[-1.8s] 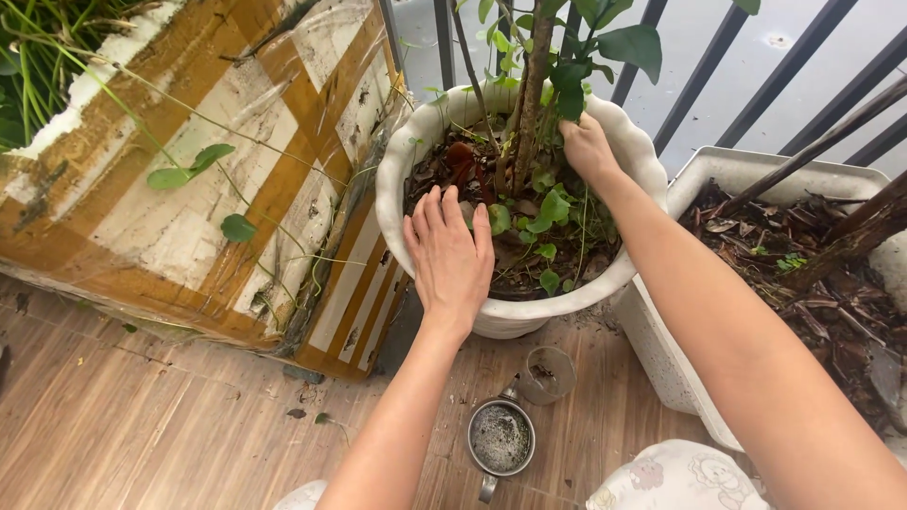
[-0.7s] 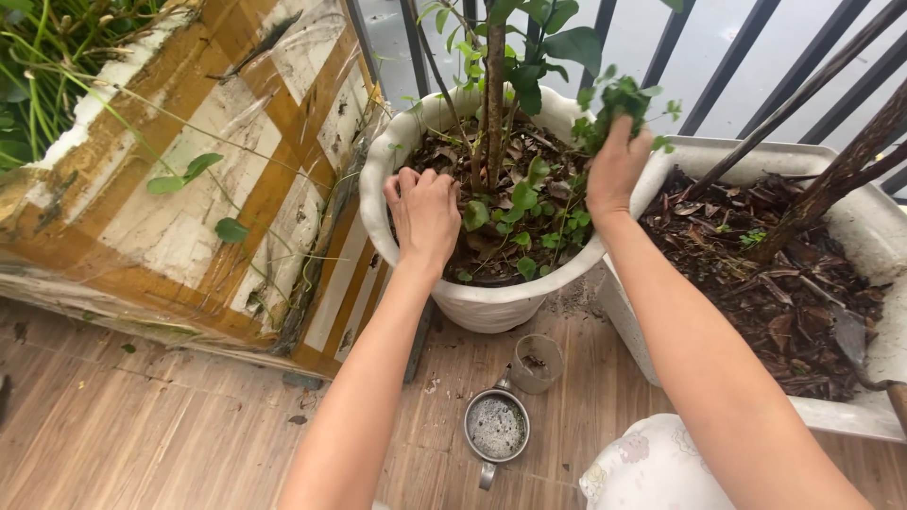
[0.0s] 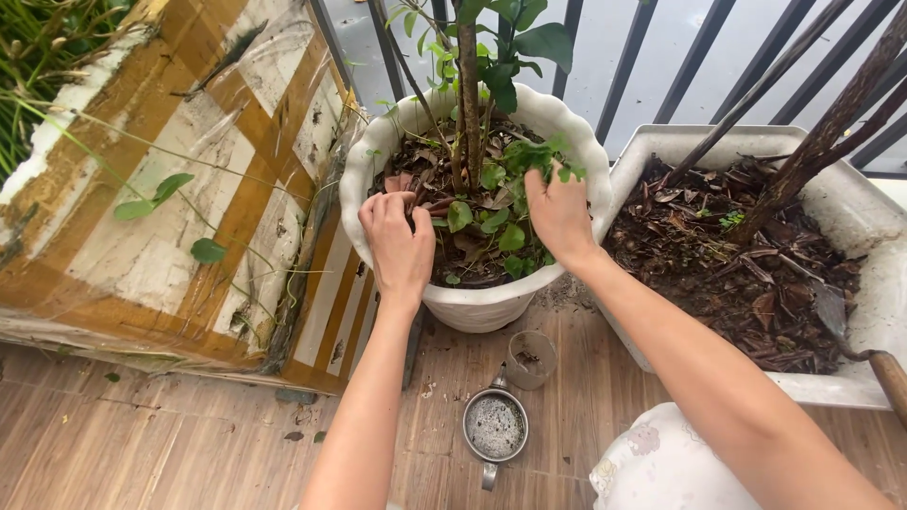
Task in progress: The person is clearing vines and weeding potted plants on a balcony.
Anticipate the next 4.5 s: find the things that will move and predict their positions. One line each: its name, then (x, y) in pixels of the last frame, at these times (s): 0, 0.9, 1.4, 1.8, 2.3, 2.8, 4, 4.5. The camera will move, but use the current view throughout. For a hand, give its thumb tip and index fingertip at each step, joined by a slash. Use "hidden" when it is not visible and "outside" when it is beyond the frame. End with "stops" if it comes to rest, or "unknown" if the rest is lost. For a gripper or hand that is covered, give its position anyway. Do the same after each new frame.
bunch of green weeds: (539, 160) (515, 180) (578, 149) (546, 195) (512, 203) (559, 193) (435, 239) (562, 156)
left hand: (419, 211)/(411, 200) (402, 214)/(409, 205) (396, 213)/(408, 207) (397, 212)/(408, 206) (392, 214)/(406, 208) (390, 215)/(406, 209) (380, 218)/(397, 209) (378, 213)/(396, 207)
right hand: (534, 171)/(534, 174) (516, 193)/(523, 173) (584, 144)/(572, 164) (540, 232)/(534, 221) (522, 215)/(503, 210) (559, 200)/(561, 191) (437, 270)/(434, 249) (551, 147)/(547, 149)

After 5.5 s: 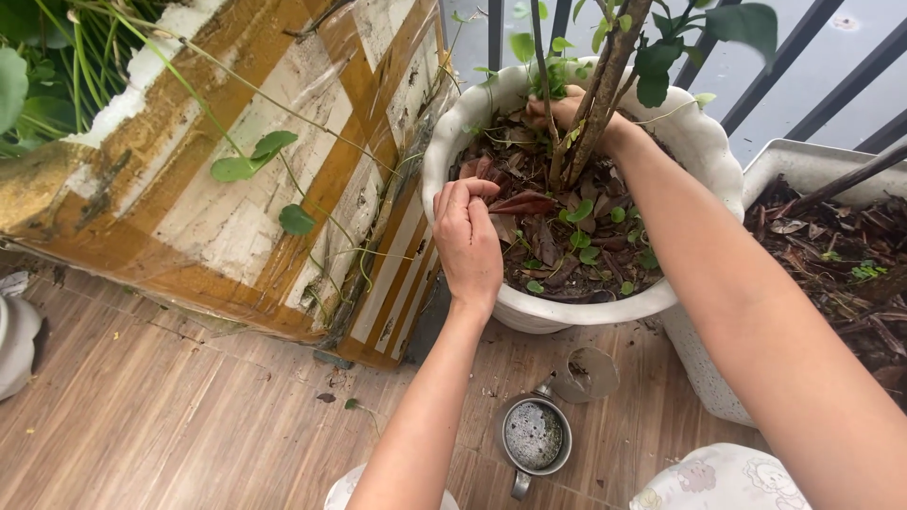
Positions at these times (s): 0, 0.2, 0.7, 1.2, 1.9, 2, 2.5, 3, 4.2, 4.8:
bunch of green weeds: (558, 79) (564, 103) (581, 182) (484, 139) (547, 208) (604, 195) (560, 140) (567, 141) (487, 205) (494, 187)
left hand: (474, 196)/(492, 194) (477, 196)/(497, 199) (476, 200)/(491, 194) (465, 197)/(470, 183) (471, 201)/(475, 186) (472, 201)/(477, 186) (472, 199)/(481, 188) (470, 199)/(479, 189) (443, 198)/(417, 162) (446, 200)/(428, 168)
right hand: (528, 99)/(528, 113) (588, 81)/(574, 89) (569, 209)/(564, 201) (505, 148)/(517, 130) (586, 234)/(590, 215) (658, 208)/(651, 191) (572, 128)/(548, 114) (588, 144)/(588, 143) (483, 207)/(480, 190) (480, 183)/(485, 165)

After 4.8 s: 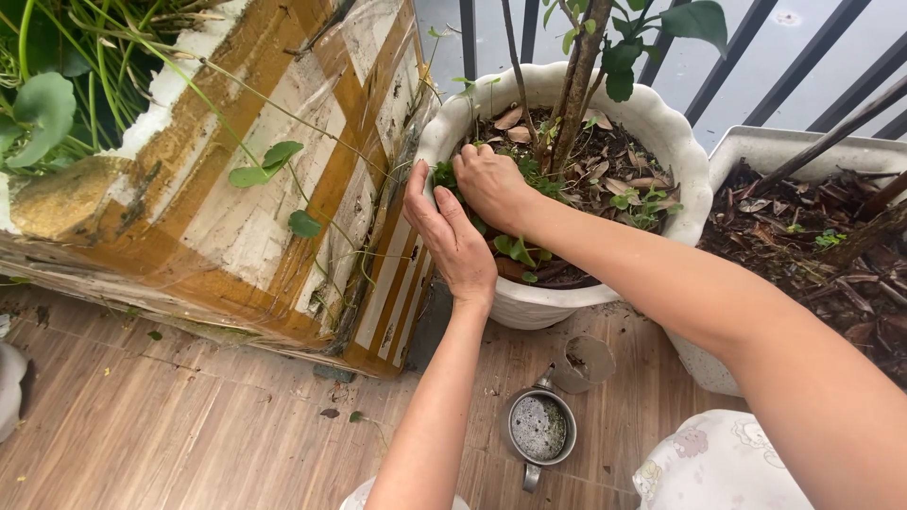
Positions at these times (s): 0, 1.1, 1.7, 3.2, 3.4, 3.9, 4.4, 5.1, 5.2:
bunch of green weeds: (482, 184) (475, 189) (554, 191) (582, 189) (562, 186) (586, 158) (570, 149) (542, 133) (541, 146)
left hand: (442, 190)/(422, 163) (440, 188)/(429, 165) (446, 189)/(439, 170) (448, 187)/(447, 172) stops
right hand: (469, 182)/(472, 164) (482, 194)/(487, 185) (593, 181)/(580, 156) (623, 205)/(618, 192) (597, 178)/(589, 153) (619, 150)/(622, 145) (588, 124)/(550, 93) (555, 125)/(558, 120) (569, 132)/(570, 134)

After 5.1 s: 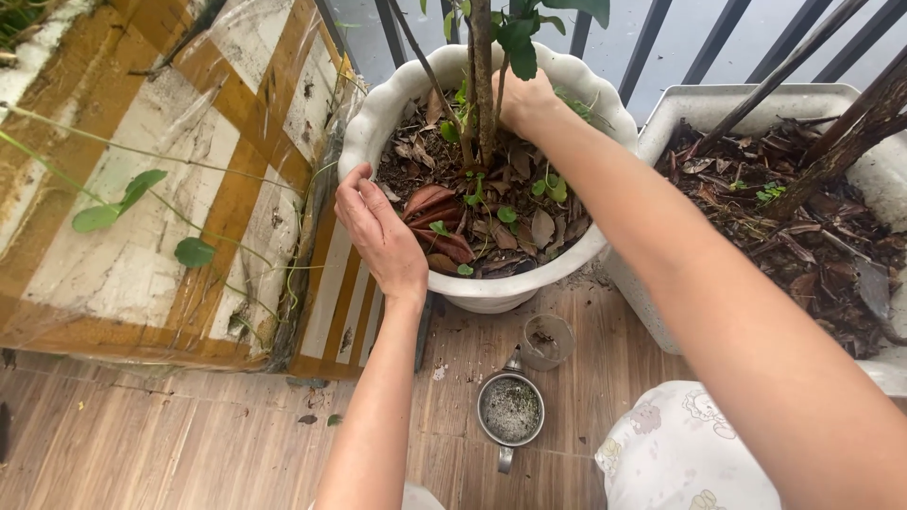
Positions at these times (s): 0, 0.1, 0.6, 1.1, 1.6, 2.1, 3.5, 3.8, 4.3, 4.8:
bunch of green weeds: (479, 111) (479, 125) (495, 184) (495, 152) (428, 229) (438, 175) (437, 188) (460, 164) (529, 118) (596, 111)
left hand: (365, 183)/(369, 167) (362, 184)/(367, 168) (350, 190)/(356, 170) (348, 192)/(356, 171) (338, 201)/(357, 170) (338, 204)/(357, 172) (338, 200)/(354, 169) (338, 201)/(354, 169) (338, 198)/(355, 166) (347, 197)/(361, 169)
right hand: (491, 101)/(494, 95) (505, 107)/(507, 109) (494, 228)/(490, 222) (483, 173)/(481, 178) (433, 247)/(434, 234) (445, 203)/(433, 163) (444, 223)/(442, 215) (451, 194)/(450, 192) (500, 136)/(509, 146) (560, 112)/(566, 108)

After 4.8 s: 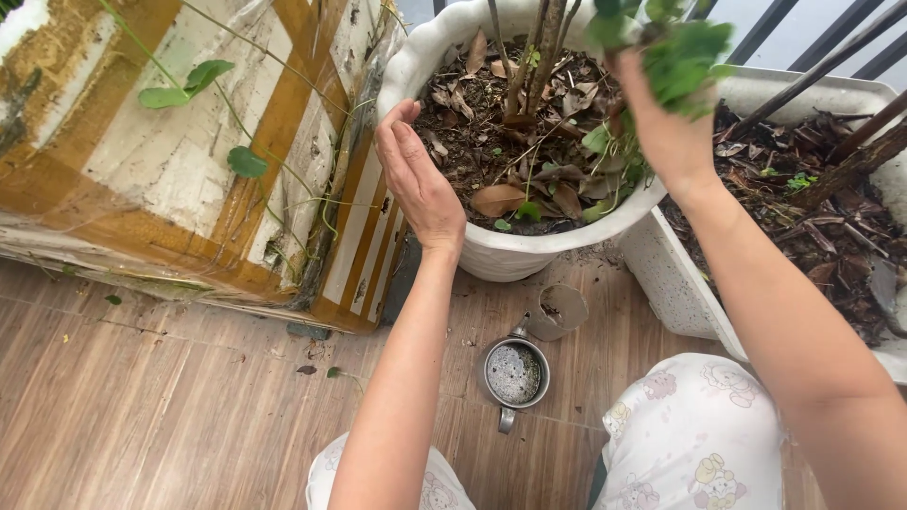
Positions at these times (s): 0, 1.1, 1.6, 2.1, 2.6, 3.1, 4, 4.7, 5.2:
bunch of green weeds: (666, 68) (560, 137) (501, 196) (540, 130) (506, 156) (500, 141) (599, 151) (651, 83) (563, 161)
right hand: (630, 64)/(632, 63) (546, 164)/(531, 152) (507, 230)/(521, 217) (508, 160)/(517, 139) (503, 201)/(516, 196) (493, 180)/(505, 178) (631, 179)/(642, 146) (613, 86)/(607, 75) (599, 166)/(596, 143)

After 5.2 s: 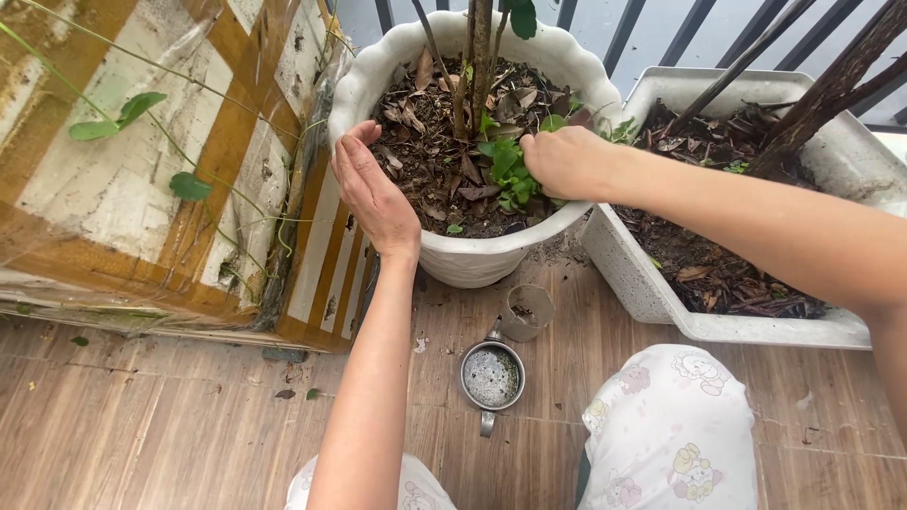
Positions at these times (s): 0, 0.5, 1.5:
bunch of green weeds: (516, 167) (582, 50) (519, 122)
right hand: (549, 170)/(545, 149) (568, 6)/(560, 23) (499, 158)/(508, 139)

